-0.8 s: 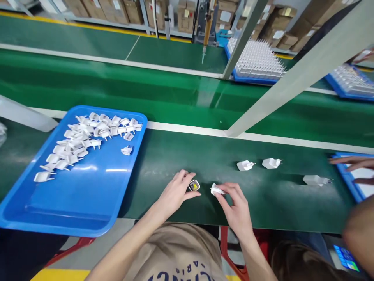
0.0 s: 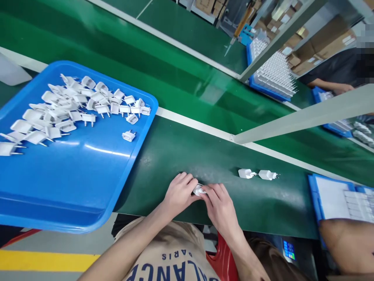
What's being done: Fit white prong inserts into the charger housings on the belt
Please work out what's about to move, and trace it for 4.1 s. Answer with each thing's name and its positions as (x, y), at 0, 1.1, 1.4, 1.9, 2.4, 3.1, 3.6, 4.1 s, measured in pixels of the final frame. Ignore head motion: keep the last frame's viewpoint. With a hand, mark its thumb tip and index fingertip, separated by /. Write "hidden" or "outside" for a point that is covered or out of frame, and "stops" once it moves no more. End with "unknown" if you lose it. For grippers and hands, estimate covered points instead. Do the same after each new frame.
white charger housing: (197, 190) (198, 191) (198, 192) (201, 192) (211, 204) (220, 220) (215, 216) (196, 196)
white prong insert: (201, 190) (201, 191) (201, 192) (230, 190) (221, 202) (225, 193) (224, 201) (224, 201)
small green circuit board: hidden hidden hidden (201, 192) (209, 203) (217, 220) (213, 216) (193, 193)
left hand: (205, 191)/(194, 190) (206, 192)/(195, 190) (206, 194)/(195, 190) (206, 198)/(198, 189) (214, 209)/(210, 196) (225, 227)/(216, 209) (223, 230)/(213, 209) (201, 200)/(201, 197)
right hand: (203, 192)/(199, 191) (204, 190)/(199, 192) (206, 193)/(200, 195) (229, 188)/(230, 187) (213, 209)/(213, 196) (220, 194)/(220, 184) (214, 226)/(218, 196) (194, 201)/(197, 189)

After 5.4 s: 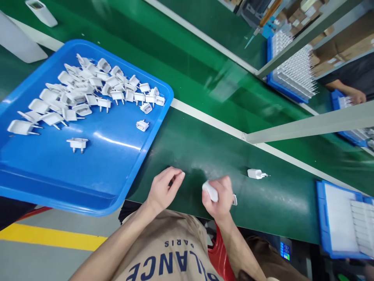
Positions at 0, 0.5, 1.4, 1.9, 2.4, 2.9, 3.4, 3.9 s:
white charger housing: (210, 191) (209, 193) (212, 194) (200, 182) (196, 184) (197, 190) (198, 194) (200, 193)
small green circuit board: hidden (201, 192) (202, 201) (187, 196) (207, 209) (213, 196) (213, 195) (204, 193)
left hand: (183, 175)/(184, 180) (200, 195)/(200, 198) (197, 204)/(192, 207) (180, 199)/(178, 202) (197, 208)/(203, 200) (196, 194)/(200, 184) (200, 198)/(200, 190) (203, 199)/(200, 190)
right hand: (203, 185)/(204, 183) (207, 195)/(203, 186) (213, 200)/(210, 189) (199, 193)/(202, 182) (208, 213)/(206, 203) (211, 198)/(213, 191) (213, 198)/(217, 192) (203, 196)/(207, 193)

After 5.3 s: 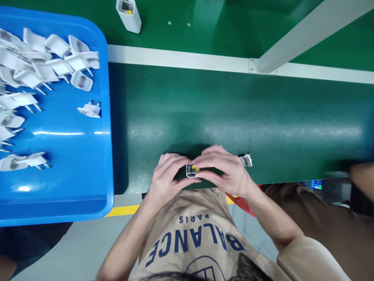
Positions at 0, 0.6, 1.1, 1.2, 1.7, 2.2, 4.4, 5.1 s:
white charger housing: (192, 170) (190, 170) (187, 169) (187, 170) (191, 182) (192, 185) (171, 166) (129, 189)
small green circuit board: (193, 169) (179, 165) (169, 160) (172, 162) (188, 180) (191, 191) hidden (130, 189)
white charger housing: hidden hidden hidden hidden hidden outside outside (65, 12)
left hand: (199, 176)/(193, 164) (202, 181)/(192, 164) (196, 175)/(191, 162) (196, 177)/(191, 163) (198, 191)/(195, 173) (199, 197)/(195, 176) (173, 159)/(174, 161) (82, 177)/(93, 163)
right hand: (196, 174)/(194, 170) (197, 173)/(192, 166) (198, 175)/(191, 168) (199, 172)/(191, 169) (201, 182)/(191, 186) (213, 184)/(204, 168) (230, 12)/(237, 5) (107, 34)/(103, 31)

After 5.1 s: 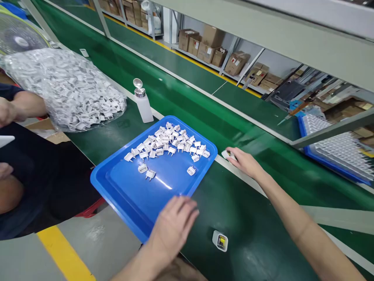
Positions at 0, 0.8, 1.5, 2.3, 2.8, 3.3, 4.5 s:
white charger housing: (220, 241) (236, 263) (221, 244) (283, 248) (322, 271) stops
white prong insert: outside outside outside outside outside (248, 259) (262, 272)
white charger housing: (227, 155) (231, 196) (231, 196) (231, 196) (222, 202) (235, 260) (240, 265)
white prong insert: hidden (236, 255) (222, 245) (291, 251) (336, 279) stops
left hand: (194, 211)/(198, 206) (236, 264)/(241, 253) (226, 246)/(226, 239) (219, 238)/(223, 224) (221, 208)/(226, 204) (236, 261)/(240, 254) (245, 265)/(241, 259)
right hand: (228, 158)/(223, 153) (241, 259)/(236, 252) (230, 246)/(222, 242) (297, 257)/(289, 256) outside/(276, 280) (255, 271)/(255, 268) (267, 266)/(265, 260)

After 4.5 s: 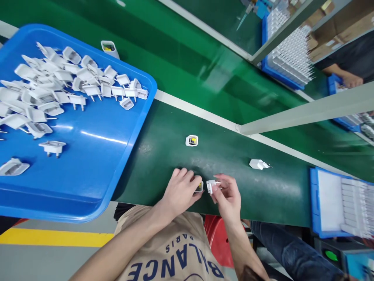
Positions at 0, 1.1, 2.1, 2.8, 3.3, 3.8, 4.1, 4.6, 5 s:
white prong insert: (212, 186) (199, 185) (253, 171) stops
white charger housing: (192, 140) (192, 140) (180, 179) (194, 180) (192, 181) (192, 182) (192, 182) (191, 179) (189, 183)
white charger housing: (199, 187) (196, 184) (245, 170) stops
white prong insert: (126, 103) (126, 103) hidden (203, 184) (196, 182) (195, 183) (194, 182) (193, 177) (190, 174)
left hand: (200, 186)/(196, 184) (205, 187)/(196, 186) (180, 184)/(183, 175) (193, 182)/(193, 178) (196, 183)/(193, 177) (196, 182)/(194, 177) (196, 181)/(194, 176) (198, 186)/(195, 177) (196, 187)/(188, 184)
right hand: (213, 183)/(212, 179) (206, 185)/(199, 188) (106, 104)/(107, 98) (198, 185)/(199, 183) (192, 183)/(191, 181) (192, 181)/(191, 181) (192, 182)/(189, 181) (203, 184)/(204, 179) (265, 165)/(262, 153)

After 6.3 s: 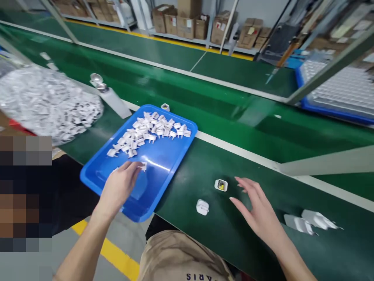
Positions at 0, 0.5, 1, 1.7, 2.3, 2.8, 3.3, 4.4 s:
white charger housing: (221, 185) (224, 185) (222, 186) (224, 187) (222, 188) (302, 218) hidden (270, 200)
white prong insert: (143, 165) (248, 193) (226, 187) (226, 184) (223, 187) hidden hidden (279, 203)
white charger housing: (165, 107) (165, 107) (165, 107) (165, 107) (165, 107) hidden hidden (184, 167)
white prong insert: (187, 133) (187, 133) (187, 133) (187, 133) (187, 133) (187, 133) (187, 133) (224, 180)
left hand: (147, 167)/(151, 167) (219, 192)/(230, 177) (230, 193)/(225, 185) (231, 196)/(225, 186) (228, 192)/(224, 187) (216, 134)/(218, 127) (210, 173)/(212, 172) (210, 180)/(211, 176)
right hand: (233, 196)/(232, 179) (249, 196)/(248, 186) (229, 186)/(225, 186) (230, 183)/(224, 184) (231, 188)/(224, 188) (299, 200)/(301, 191) (245, 198)/(244, 202) (216, 179)/(215, 174)

